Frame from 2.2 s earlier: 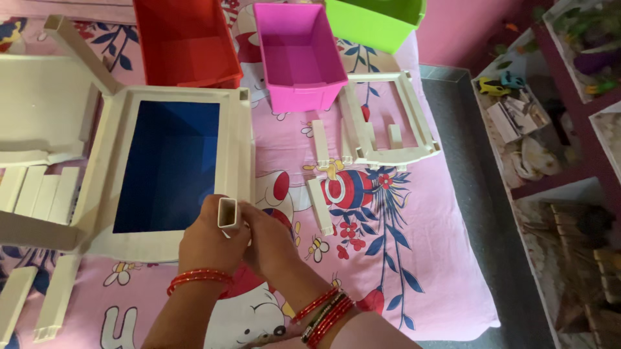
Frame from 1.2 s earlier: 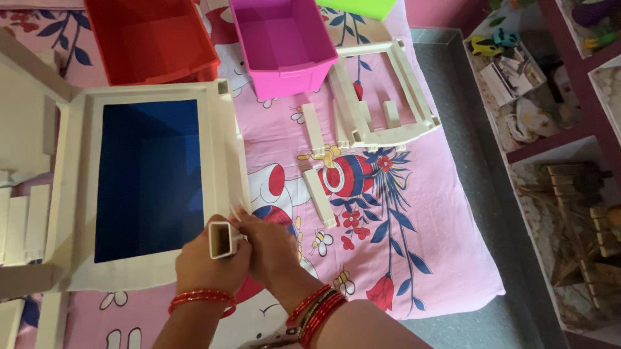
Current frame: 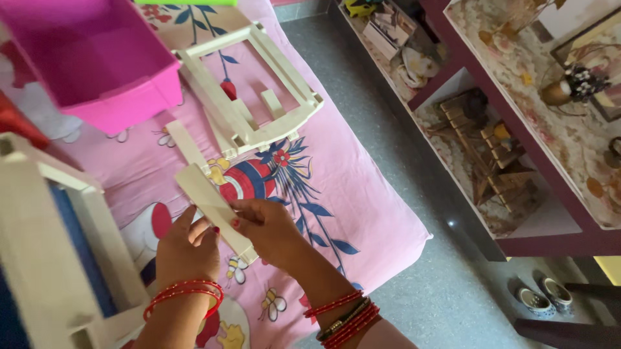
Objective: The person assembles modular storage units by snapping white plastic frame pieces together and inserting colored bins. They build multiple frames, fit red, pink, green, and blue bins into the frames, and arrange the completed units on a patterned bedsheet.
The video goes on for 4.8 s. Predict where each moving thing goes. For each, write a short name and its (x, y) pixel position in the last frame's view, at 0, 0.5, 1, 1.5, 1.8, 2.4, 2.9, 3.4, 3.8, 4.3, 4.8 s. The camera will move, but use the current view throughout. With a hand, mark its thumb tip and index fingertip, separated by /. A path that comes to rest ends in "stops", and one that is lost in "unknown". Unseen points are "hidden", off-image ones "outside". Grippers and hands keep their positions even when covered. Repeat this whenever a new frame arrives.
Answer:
white plastic leg post: (215, 211) (243, 206) (244, 205) (247, 192) (250, 204) stops
white plastic rectangular frame: (29, 252) (29, 252) (29, 252) (29, 252) (29, 252) (29, 252) (29, 252) (29, 252) (29, 252) (67, 221) (69, 220)
left hand: (216, 232)/(197, 207) (245, 228)/(220, 198) (249, 232)/(231, 201) (240, 224)/(219, 191) (210, 226)/(175, 188) outside unknown
right hand: (234, 223)/(230, 208) (260, 210)/(257, 202) (259, 204)/(257, 196) (249, 195)/(248, 181) (214, 201)/(215, 180) outside unknown

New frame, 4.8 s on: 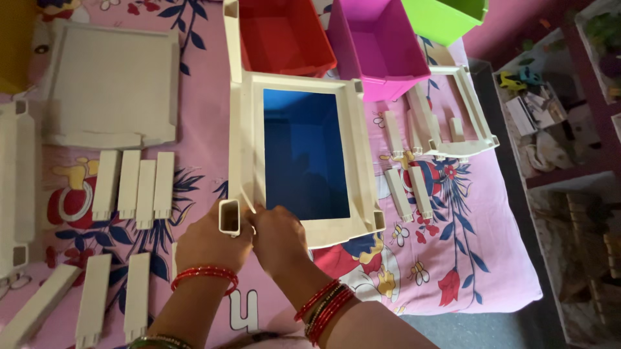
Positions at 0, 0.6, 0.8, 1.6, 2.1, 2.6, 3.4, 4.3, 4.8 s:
white plastic leg post: (231, 217) (224, 171) (242, 178) (457, 274) (533, 273) (538, 218) (464, 200) (452, 204) (451, 207)
white plastic rectangular frame: (305, 158) (305, 167) (294, 165) stops
left hand: (248, 221)/(234, 216) (243, 197)/(227, 178) (261, 195)/(234, 172) (445, 286)/(425, 251) (517, 283)/(496, 251) (511, 223)/(501, 199) (470, 209)/(459, 199) (449, 223)/(427, 209) (469, 198)/(446, 172)
right hand: (255, 233)/(253, 220) (263, 211)/(263, 198) (281, 184)/(272, 179) (446, 283)/(435, 257) (535, 282)/(511, 264) (536, 232)/(524, 219) (470, 212)/(465, 209) (457, 212)/(455, 203) (489, 191)/(477, 176)

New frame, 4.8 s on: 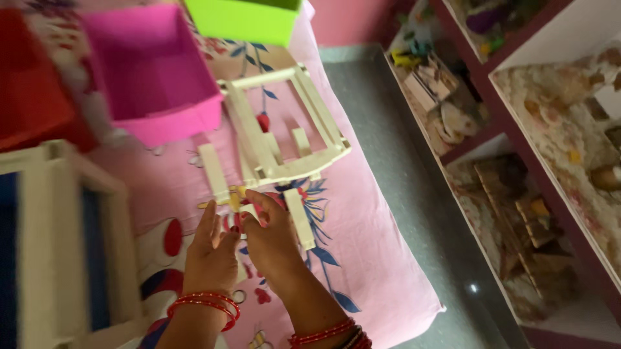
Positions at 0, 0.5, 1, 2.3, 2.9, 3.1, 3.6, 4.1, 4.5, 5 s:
white plastic rectangular frame: (29, 247) (29, 247) (29, 247) (29, 247) (36, 243) (60, 241) (54, 242) (49, 239) (5, 266) (5, 266)
left hand: (237, 232)/(212, 203) outside outside outside outside outside outside outside outside outside
right hand: (247, 221)/(248, 199) outside outside outside outside outside outside outside outside outside

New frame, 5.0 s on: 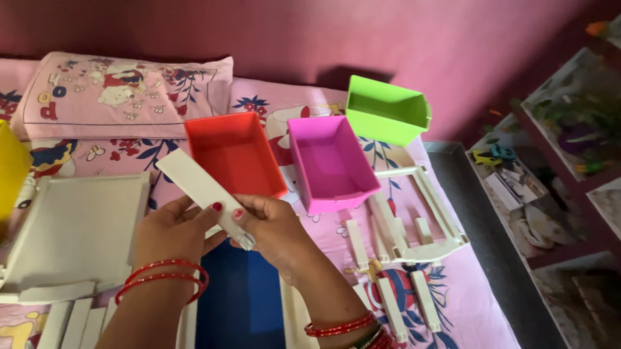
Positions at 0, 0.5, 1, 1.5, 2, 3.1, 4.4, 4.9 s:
white plastic leg post: (205, 197) (252, 269) (368, 329) (535, 301) (546, 275) (454, 296) (450, 292) (450, 292)
left hand: (214, 208)/(204, 195) (264, 285)/(253, 250) (361, 343)/(343, 295) (507, 317)/(477, 281) (488, 289)/(468, 267) (439, 314)/(429, 290) (427, 332)/(409, 297) outside
right hand: (237, 211)/(229, 202) (285, 287)/(274, 261) outside/(368, 334) (545, 348)/(531, 317) (533, 301)/(533, 280) (455, 317)/(459, 307) (458, 348)/(467, 307) outside

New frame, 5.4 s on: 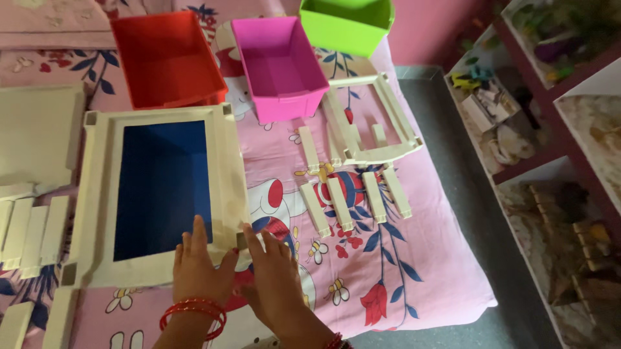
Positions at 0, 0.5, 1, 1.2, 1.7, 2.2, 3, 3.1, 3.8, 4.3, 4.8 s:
white plastic rectangular frame: (160, 194) (160, 194) (171, 196) (172, 198) (174, 205) (177, 205) (158, 204) (158, 204) (165, 177) (160, 181) (158, 184)
left hand: (236, 249)/(195, 214) (251, 245)/(213, 229) (263, 234)/(230, 254) (265, 236)/(230, 254) (263, 230)/(220, 236) (267, 234)/(224, 235) (233, 227)/(186, 213) (216, 230)/(168, 211) (114, 292)/(69, 254) (111, 288)/(106, 264) (115, 293)/(112, 271)
right hand: (239, 293)/(248, 226) (243, 252)/(263, 213) (254, 250)/(259, 233) (263, 250)/(262, 236) (263, 254)/(258, 233) (251, 251)/(256, 249) (265, 232)/(259, 195) (245, 232)/(239, 187) (108, 291)/(86, 248) (74, 290)/(72, 238) (74, 298)/(81, 238)

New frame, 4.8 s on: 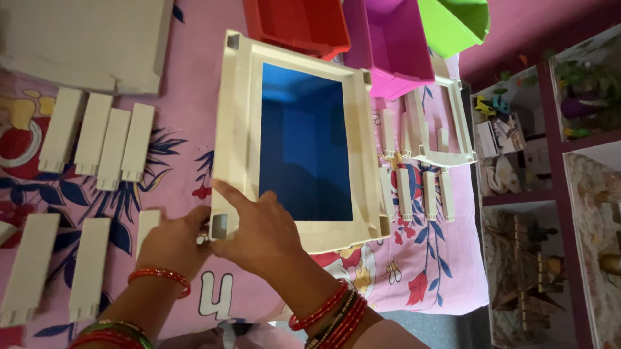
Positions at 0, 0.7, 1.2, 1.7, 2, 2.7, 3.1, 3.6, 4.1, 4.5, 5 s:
white plastic rectangular frame: (304, 143) (308, 142) (312, 133) (316, 141) (320, 145) (308, 115) (312, 113) (313, 102) (324, 97) stops
left hand: (211, 246)/(208, 219) (225, 231)/(220, 228) (239, 241)/(224, 227) (216, 179)/(211, 137) (241, 127)/(221, 85) (254, 56)/(236, 49) (240, 91)/(239, 72) (235, 90)/(239, 76) (254, 47)/(247, 23) (351, 92)/(344, 56) (367, 111)/(347, 96)
right hand: (212, 254)/(217, 181) (215, 234)/(276, 167) (205, 217)/(282, 153) (232, 168)/(292, 126) (254, 132)/(298, 78) (286, 91)/(273, 38) (285, 84)/(244, 40) (272, 70)/(235, 51) (331, 85)/(314, 36) (374, 118)/(373, 69) (355, 122)/(350, 98)

